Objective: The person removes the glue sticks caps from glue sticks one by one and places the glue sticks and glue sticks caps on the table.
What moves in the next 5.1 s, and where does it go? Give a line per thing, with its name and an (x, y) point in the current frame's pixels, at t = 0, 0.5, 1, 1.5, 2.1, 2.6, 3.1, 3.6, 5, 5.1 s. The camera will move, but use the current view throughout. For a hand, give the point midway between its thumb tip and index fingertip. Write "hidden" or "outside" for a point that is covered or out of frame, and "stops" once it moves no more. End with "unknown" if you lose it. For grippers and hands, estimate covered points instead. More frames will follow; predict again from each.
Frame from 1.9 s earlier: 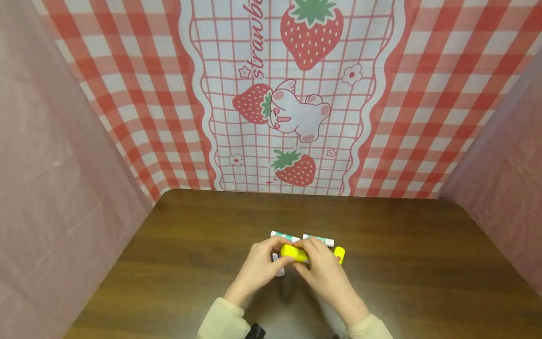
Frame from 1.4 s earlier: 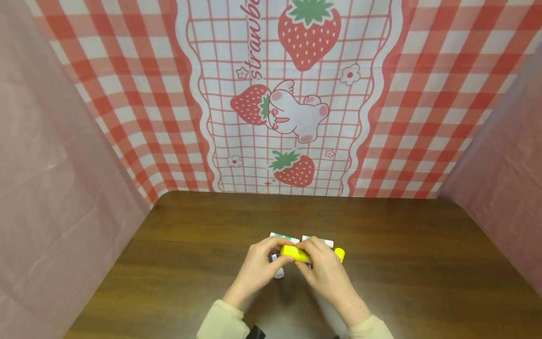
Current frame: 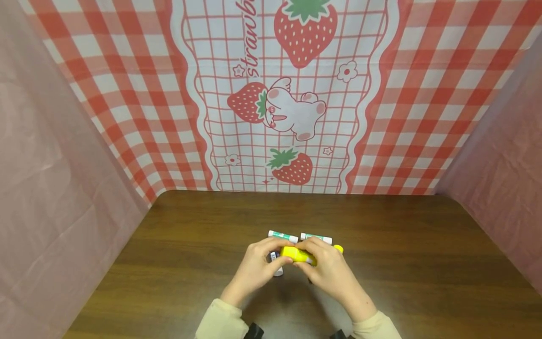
left hand: (299, 251) (299, 252) (299, 253) (298, 253) (299, 255) (298, 255) (299, 256) (299, 256) (288, 251) (288, 251)

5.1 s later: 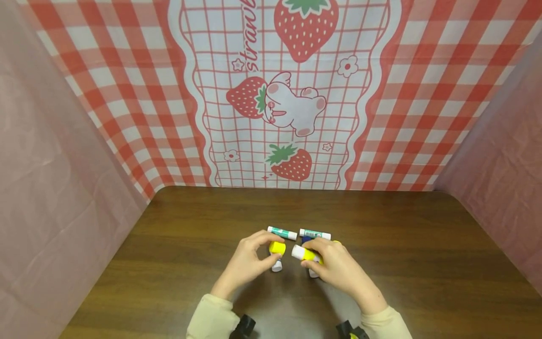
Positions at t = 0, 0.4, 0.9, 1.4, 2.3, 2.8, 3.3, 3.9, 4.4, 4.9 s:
yellow glue stick: (307, 254) (309, 253) (309, 254) (310, 252) (312, 248) (312, 242) (311, 235) (312, 224) (310, 222) (309, 218)
yellow glue stick cap: (278, 248) (277, 248) (277, 248) (276, 247) (274, 241) (270, 236) (271, 231) (275, 224) (283, 222) (283, 221)
left hand: (287, 247) (287, 248) (288, 248) (288, 246) (283, 239) (279, 234) (281, 229) (282, 221) (288, 220) (289, 218)
right hand: (306, 255) (307, 254) (306, 254) (307, 252) (310, 248) (310, 240) (314, 233) (317, 224) (315, 220) (314, 214)

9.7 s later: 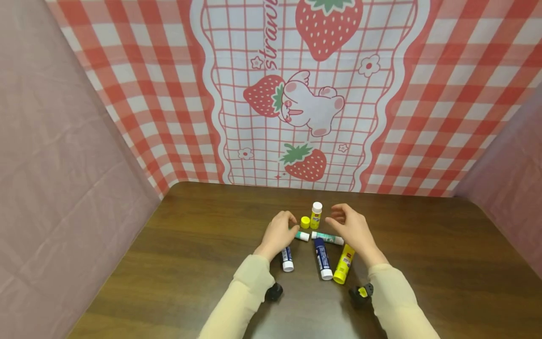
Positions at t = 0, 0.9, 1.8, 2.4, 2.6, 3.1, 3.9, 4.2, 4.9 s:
green and white glue stick: (327, 238) (323, 236) (323, 235) (326, 226) (325, 226) (323, 224) (318, 229) stops
white glue stick cap: (314, 235) (314, 234) (314, 233) (325, 238) (319, 237) (308, 227) (305, 227) stops
left hand: (302, 224) (304, 228) (311, 231) (312, 231) (314, 231) (314, 226) (309, 224) stops
right hand: (334, 214) (331, 231) (326, 233) (330, 220) (330, 219) (328, 221) (317, 227) stops

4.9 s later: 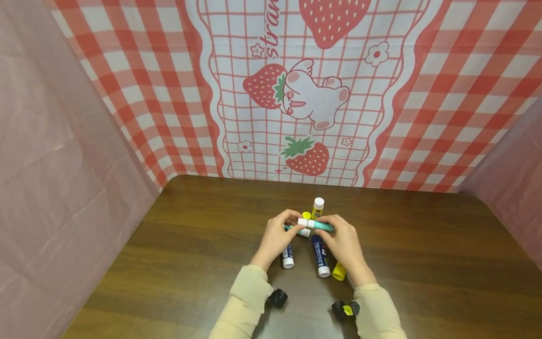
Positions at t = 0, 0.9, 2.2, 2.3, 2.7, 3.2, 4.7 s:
green and white glue stick: (321, 226) (323, 225) (326, 222) (327, 222) (327, 220) (329, 218) (327, 215)
right hand: (322, 224) (323, 223) (330, 218) (330, 219) (333, 216) stops

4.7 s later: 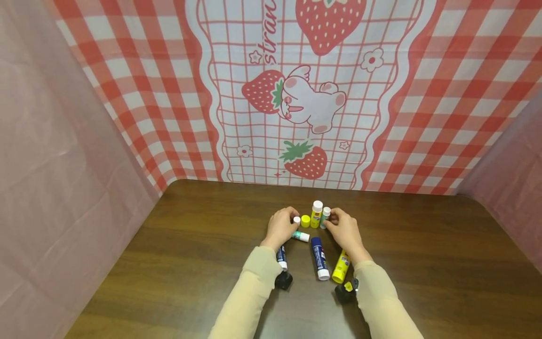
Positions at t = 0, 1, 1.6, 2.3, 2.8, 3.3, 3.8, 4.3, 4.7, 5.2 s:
dark blue glue stick: (319, 258) (319, 258) (319, 258) (319, 258) (319, 258) (317, 258) (318, 258) (322, 252) (323, 243) (320, 237)
left hand: (303, 218) (299, 217) (297, 219) (305, 227) (308, 230) (309, 231) (311, 233) (311, 233) (314, 229) (319, 231)
right hand: (331, 217) (337, 217) (332, 227) (328, 235) (322, 245) (320, 254) (322, 255) (325, 250) (325, 243) (325, 237)

